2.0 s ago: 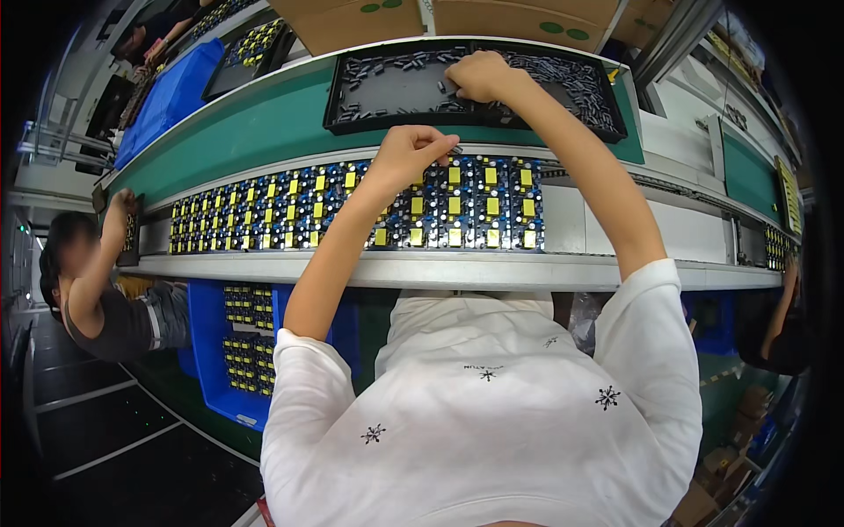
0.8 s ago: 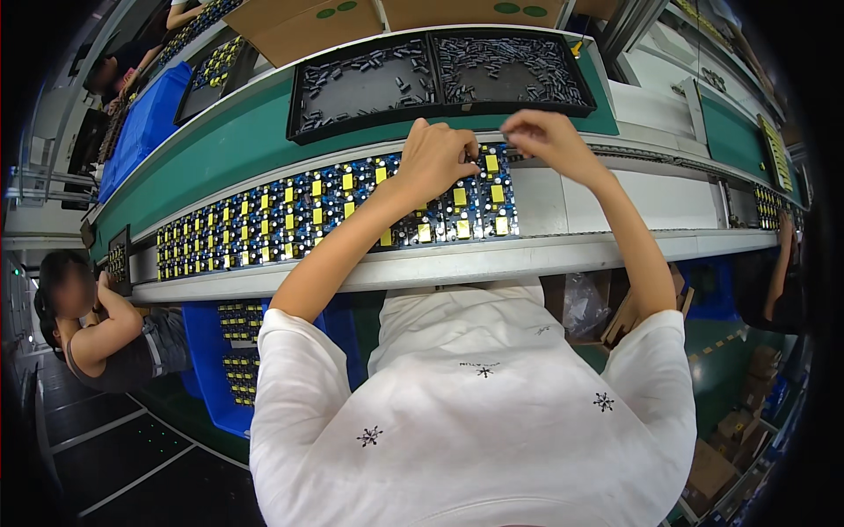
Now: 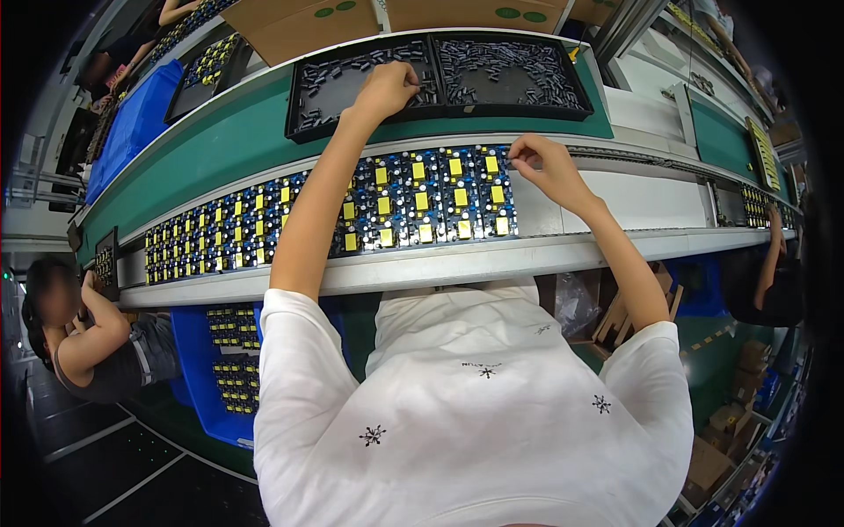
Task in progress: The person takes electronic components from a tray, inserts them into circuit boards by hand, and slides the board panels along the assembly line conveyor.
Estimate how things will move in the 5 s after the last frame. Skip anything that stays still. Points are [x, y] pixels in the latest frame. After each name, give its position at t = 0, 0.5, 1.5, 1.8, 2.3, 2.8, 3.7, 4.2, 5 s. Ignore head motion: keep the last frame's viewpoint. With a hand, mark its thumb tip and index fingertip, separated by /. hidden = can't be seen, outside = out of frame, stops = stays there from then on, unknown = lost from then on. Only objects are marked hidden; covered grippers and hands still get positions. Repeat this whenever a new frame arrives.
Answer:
small black capacitor: [419, 87] [440, 99] [463, 158] [471, 176] [472, 190] [475, 191] hidden hidden hidden
small black capacitor: hidden hidden hidden hidden hidden [432, 81] [519, 189] stops
small black capacitor: hidden hidden hidden hidden hidden hidden [423, 88] [399, 60] [441, 152]
left hand: [416, 91]/[411, 83] [433, 102]/[429, 92] [457, 160]/[457, 155] [466, 176]/[465, 171] [466, 192]/[470, 188] [470, 191]/[470, 190] [423, 95]/[418, 87] [406, 71]/[399, 77] [434, 155]/[434, 156]
right hand: [516, 164]/[514, 157] [515, 162]/[517, 154] [509, 165]/[510, 155] [438, 93]/[434, 83] [422, 90]/[419, 81] [433, 89]/[434, 79] [526, 195]/[522, 185] stops

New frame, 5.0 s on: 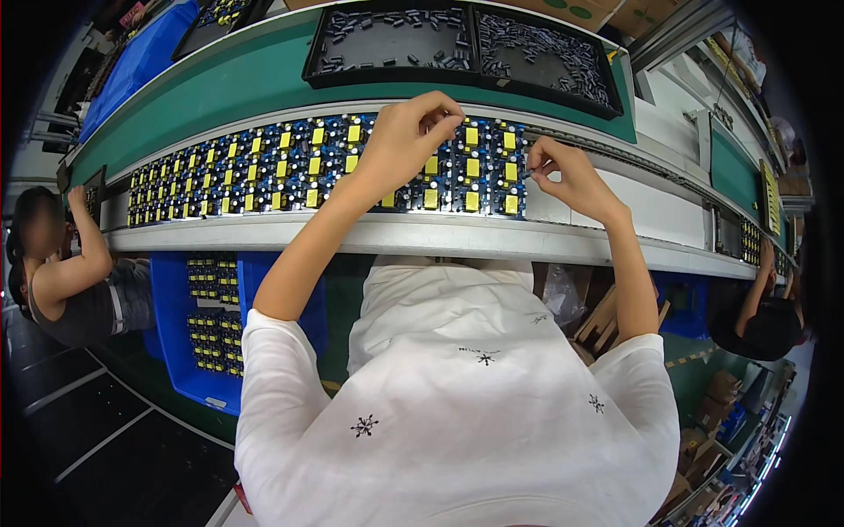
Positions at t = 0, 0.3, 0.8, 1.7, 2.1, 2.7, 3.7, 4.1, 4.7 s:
small black capacitor: [462, 119] [466, 124] [473, 146] [483, 195] [482, 194] [485, 193] hidden hidden hidden
small black capacitor: hidden hidden hidden hidden [432, 44] [529, 117] [529, 207] [528, 206] hidden
left hand: [454, 120]/[454, 121] [457, 128]/[460, 125] [464, 148]/[466, 140] [478, 195]/[482, 194] [476, 191]/[478, 191] [477, 199]/[478, 193] [423, 190]/[423, 187] unknown
right hand: [537, 175]/[537, 164] [538, 173]/[538, 164] [536, 174]/[535, 163] [446, 60]/[444, 50] [437, 49]/[443, 44] [537, 120]/[531, 116] [535, 210]/[538, 202] [532, 211]/[535, 201] [637, 201]/[644, 191]

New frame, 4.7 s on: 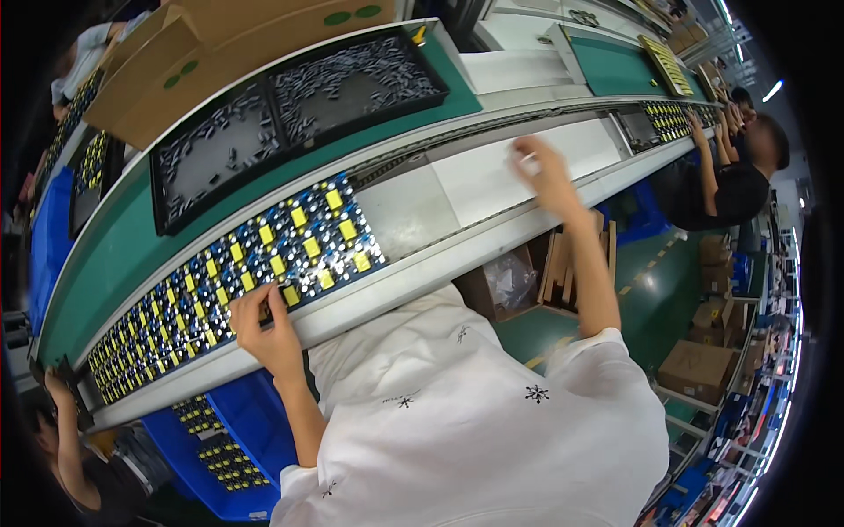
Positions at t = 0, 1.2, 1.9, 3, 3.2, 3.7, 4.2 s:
blue circuit board panel with yellow transformers: [670, 121] [670, 121] [670, 121] [670, 121] [592, 141] [583, 143] [542, 155]
right hand: [515, 163]/[518, 148] [673, 183]/[674, 179] [666, 166]/[665, 160] [612, 180]/[613, 174] [629, 155]/[640, 150] [618, 147]/[636, 149] [591, 161]/[609, 157]

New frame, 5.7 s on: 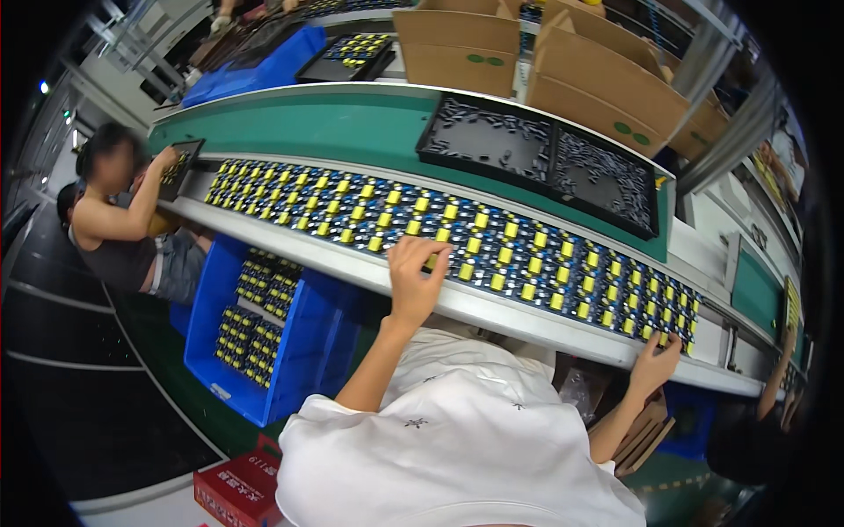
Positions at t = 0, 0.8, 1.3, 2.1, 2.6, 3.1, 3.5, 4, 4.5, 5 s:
blue circuit board panel with yellow transformers: [600, 286] [634, 301] [615, 291] stops
blue circuit board panel with yellow transformers: [369, 215] [398, 219] stops
small black capacitor: hidden [555, 166] [578, 198] [566, 241] [566, 243] hidden hidden hidden hidden hidden
small black capacitor: hidden hidden hidden [608, 175] [613, 172] [601, 219] [578, 236] [571, 233] [571, 235] hidden
small black capacitor: hidden hidden hidden hidden hidden hidden [560, 165] [552, 209] [543, 251] [554, 245]
left hand: [449, 253]/[449, 249] [549, 167]/[551, 159] [574, 195]/[575, 193] [567, 242]/[560, 235] [565, 249]/[560, 243] [560, 178]/[558, 164] [562, 172]/[561, 160] [550, 212]/[553, 209] [540, 253]/[542, 242] [550, 250]/[548, 246]
right hand: [658, 333]/[672, 333] [653, 342]/[667, 332] [637, 184]/[643, 172] [611, 177]/[608, 175] [618, 174]/[613, 165] [605, 223]/[605, 215] [583, 239]/[585, 234] [576, 237]/[577, 233] [573, 239]/[576, 235] [588, 202]/[588, 194]

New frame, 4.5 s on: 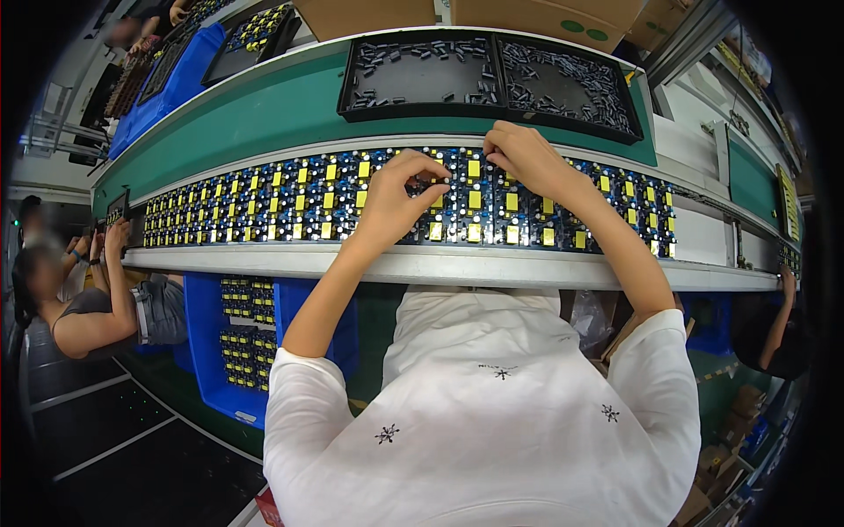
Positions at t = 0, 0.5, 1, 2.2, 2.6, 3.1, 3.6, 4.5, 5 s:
small black capacitor: [447, 182] [460, 171] [485, 191] hidden hidden hidden hidden hidden hidden
small black capacitor: hidden hidden [510, 94] [520, 127] [504, 182] [493, 181] [490, 179] [484, 188] hidden
small black capacitor: hidden hidden hidden hidden hidden [488, 91] [478, 81] [446, 177] [478, 202]
left hand: [444, 185]/[443, 172] [456, 178]/[454, 175] [484, 195]/[476, 186] [483, 138]/[471, 122] [488, 100]/[479, 76] [483, 93]/[480, 84] [470, 85]/[468, 82] [448, 186]/[444, 176] [471, 205]/[473, 201]
right hand: [492, 158]/[494, 152] [499, 110]/[498, 103] [512, 97]/[509, 93] [523, 123]/[520, 120] [510, 185]/[506, 178] [501, 184]/[497, 175] [498, 183]/[496, 171] [490, 187]/[488, 176] [504, 94]/[503, 89]

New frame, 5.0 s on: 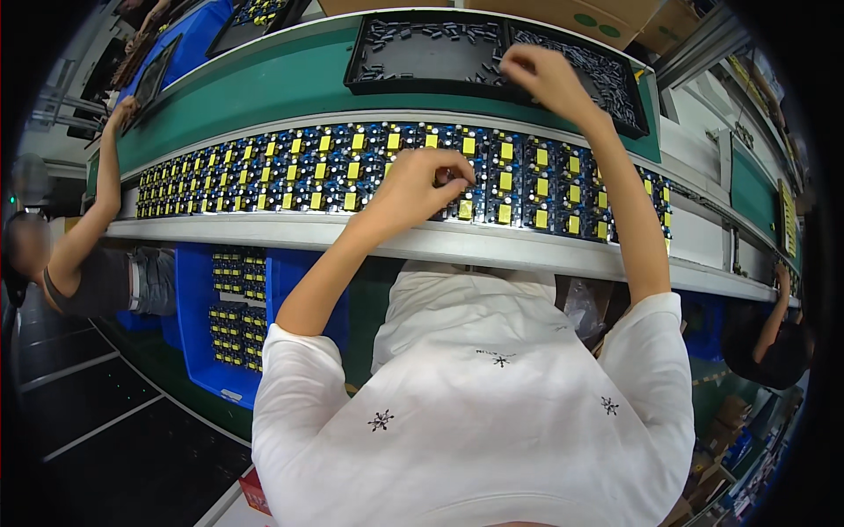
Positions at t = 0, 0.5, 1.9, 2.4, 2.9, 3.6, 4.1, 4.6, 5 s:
small black capacitor: [471, 182] [483, 201] hidden hidden hidden hidden hidden hidden hidden
small black capacitor: hidden [519, 74] [521, 151] [486, 189] [484, 191] [479, 196] hidden hidden hidden
small black capacitor: hidden hidden [488, 77] [482, 53] [450, 124] [450, 149] [477, 137] [519, 139] [517, 141]
small black capacitor: hidden hidden hidden hidden hidden hidden hidden [541, 86] [548, 68]
left hand: [464, 184]/[466, 180] [475, 206]/[478, 202] [483, 83]/[483, 76] [483, 58]/[479, 52] [448, 130]/[452, 118] [446, 154]/[443, 149] [476, 141]/[465, 141] [518, 140]/[512, 134] [513, 146]/[512, 144]
right hand: [504, 78]/[504, 74] [521, 74]/[519, 69] [523, 157]/[521, 150] [495, 196]/[493, 186] [491, 193]/[489, 183] [487, 196]/[490, 188] [557, 68]/[558, 66] [542, 84]/[540, 88] [550, 66]/[546, 72]

